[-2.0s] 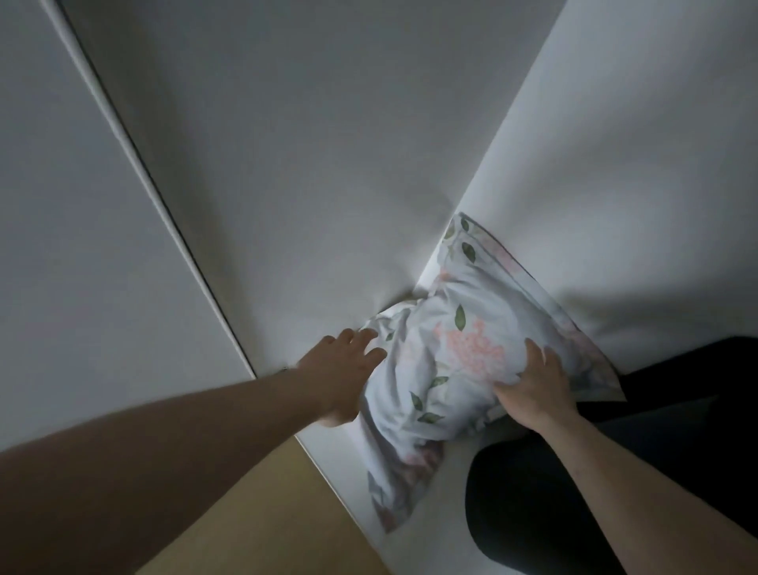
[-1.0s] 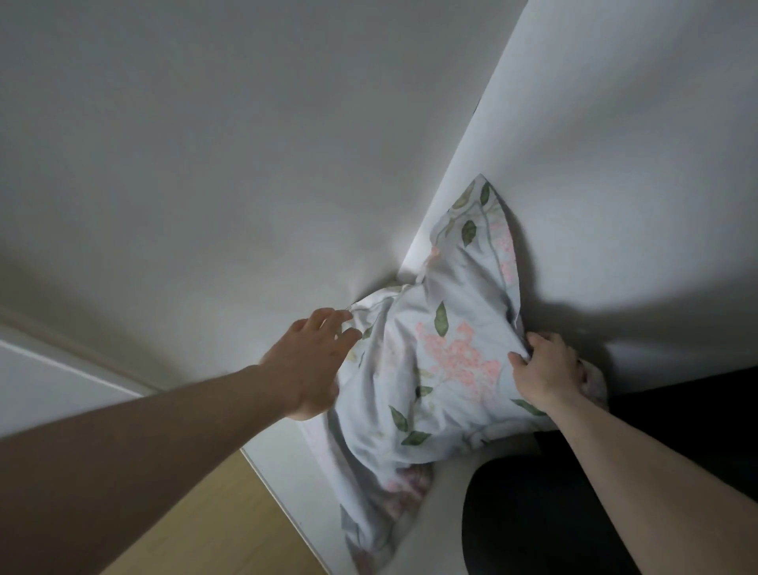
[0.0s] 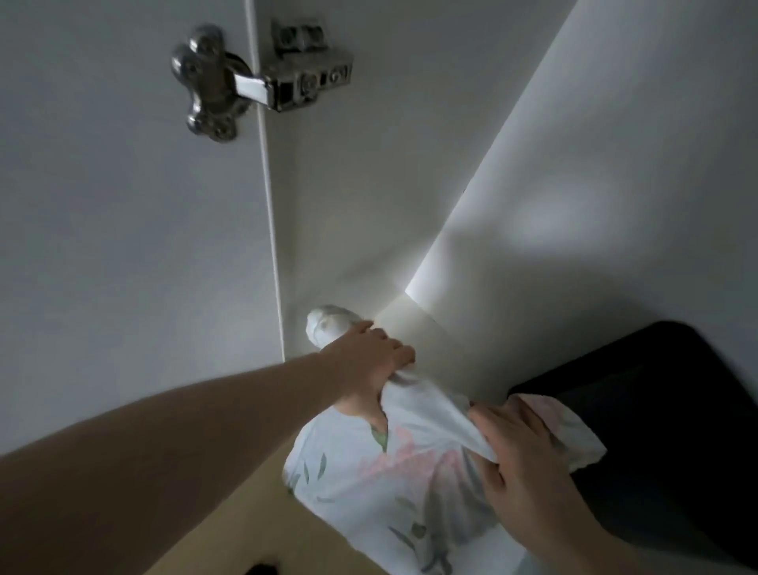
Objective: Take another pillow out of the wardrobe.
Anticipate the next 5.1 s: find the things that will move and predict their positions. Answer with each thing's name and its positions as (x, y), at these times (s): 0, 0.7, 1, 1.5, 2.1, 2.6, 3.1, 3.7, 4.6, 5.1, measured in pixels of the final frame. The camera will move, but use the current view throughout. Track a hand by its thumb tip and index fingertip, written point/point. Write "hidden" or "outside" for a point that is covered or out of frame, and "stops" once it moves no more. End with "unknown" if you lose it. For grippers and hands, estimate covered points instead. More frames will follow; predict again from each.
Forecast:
white wardrobe door: (124, 225) (124, 225) (124, 225) (124, 225) outside hidden hidden hidden hidden hidden

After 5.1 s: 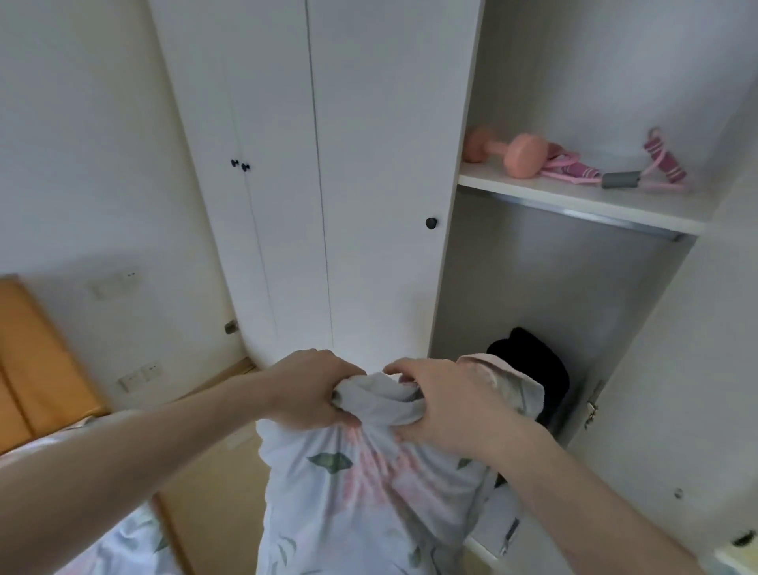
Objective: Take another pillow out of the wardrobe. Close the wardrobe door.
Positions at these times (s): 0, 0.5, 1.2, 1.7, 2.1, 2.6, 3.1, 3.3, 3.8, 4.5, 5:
floral pillow: (379, 480) (333, 558) (367, 510) (276, 455) (254, 382) (268, 317) (282, 294) (295, 296) (308, 321) outside outside
white wardrobe door: (693, 379) (693, 379) (694, 229) (594, 217) (539, 203) (532, 189) (537, 166) (532, 163) (484, 200) hidden hidden
left hand: (363, 419)/(355, 405) (334, 471)/(316, 444) (342, 416)/(326, 398) (257, 379)/(235, 372) (238, 327)/(216, 323) (255, 269)/(248, 265) (271, 256)/(257, 252) (279, 260)/(266, 254) (278, 291)/(268, 290) outside unknown
right hand: (390, 420)/(381, 370) (554, 411)/(556, 389) (646, 348)/(680, 233) (474, 266)/(454, 167) (438, 218)/(415, 142) (432, 212)/(432, 151) (428, 199)/(443, 146) (429, 194)/(449, 144) (358, 231)/(356, 187) (80, 512)/(76, 477) outside

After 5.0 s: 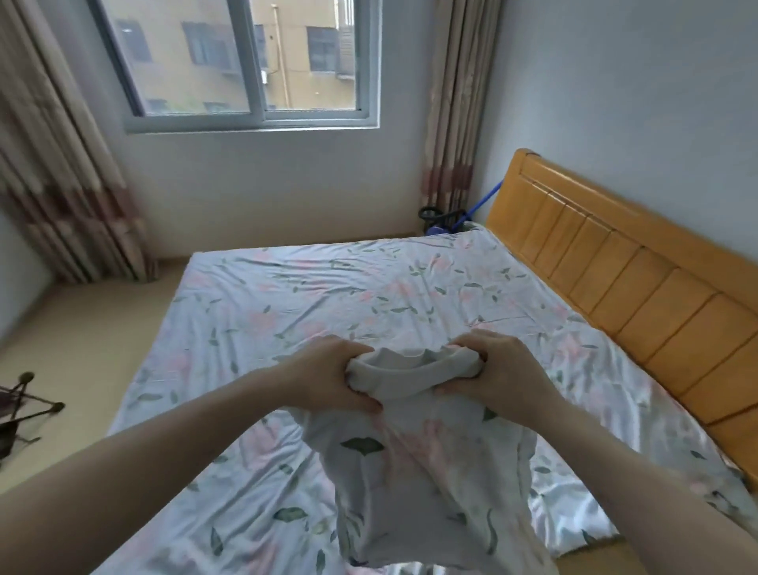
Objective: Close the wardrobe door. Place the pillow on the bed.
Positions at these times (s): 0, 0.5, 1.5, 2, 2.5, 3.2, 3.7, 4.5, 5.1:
floral pillow: (426, 462) (214, 461) outside outside outside outside outside (107, 145) (156, 133)
left hand: (381, 408)/(362, 385) (144, 448)/(152, 404) outside outside outside outside outside (108, 135)/(111, 133) (162, 125)/(170, 127)
right hand: (434, 387)/(443, 361) (187, 385)/(200, 358) outside outside outside outside (0, 152)/(9, 148) (115, 126)/(124, 125) (165, 115)/(172, 118)

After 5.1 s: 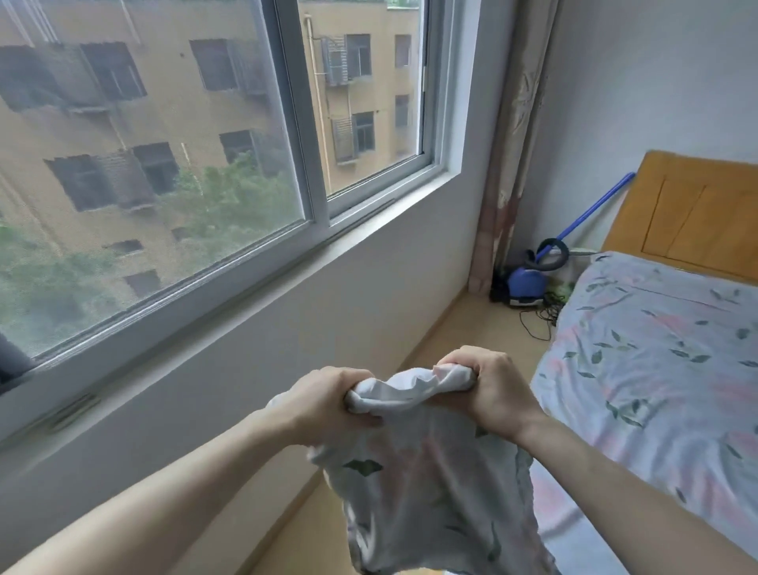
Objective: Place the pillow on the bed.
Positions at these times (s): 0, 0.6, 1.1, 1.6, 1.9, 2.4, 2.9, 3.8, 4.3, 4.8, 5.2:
floral pillow: (432, 474) (404, 360) (466, 284) (518, 250) (530, 230) (555, 210) (609, 194) (702, 171) (695, 203) (704, 238) (722, 262)
left hand: (382, 418)/(369, 397) (372, 329)/(383, 304) (452, 268)/(451, 252) (504, 230)/(505, 220) (520, 214)/(521, 206) (564, 193)/(559, 184) (618, 180)/(617, 174) (708, 154)/(705, 160) (696, 173)/(692, 181) (693, 218)/(686, 223) (699, 247)/(693, 251)
right hand: (428, 385)/(435, 377) (413, 291)/(424, 292) (487, 248)/(494, 241) (531, 213)/(541, 209) (548, 196)/(556, 196) (589, 188)/(601, 180) (639, 175)/(657, 171) (684, 213)/(650, 229) (705, 225)/(702, 242) (735, 260)/outside outside

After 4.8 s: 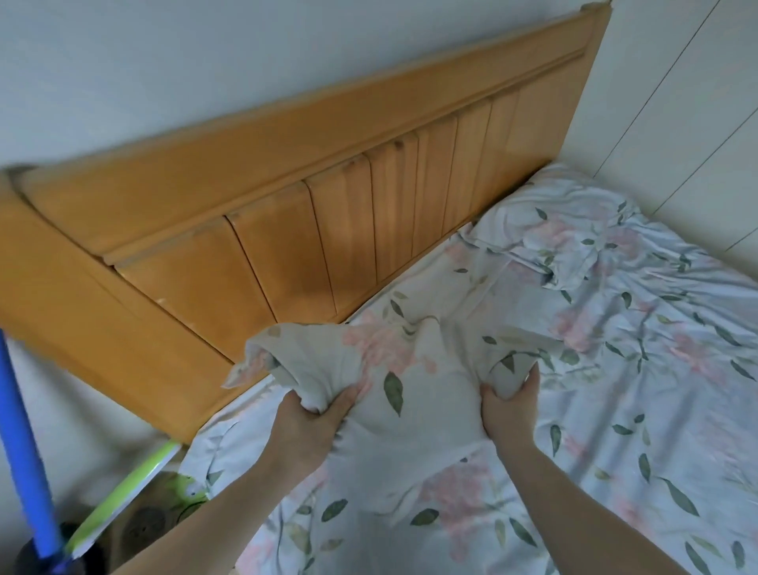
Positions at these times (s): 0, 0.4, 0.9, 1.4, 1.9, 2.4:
floral pillow: (400, 385) (406, 341) (405, 367) (403, 375) (408, 367) (408, 367)
left hand: (355, 386)/(341, 392) (376, 367)/(362, 366) (378, 404)/(365, 366) (367, 429)/(359, 377) (326, 500)/(330, 447) outside
right hand: (486, 387)/(528, 356) (479, 334)/(519, 313) (432, 362)/(455, 348) (416, 396)/(441, 373) (395, 479)/(415, 435) outside/(481, 558)

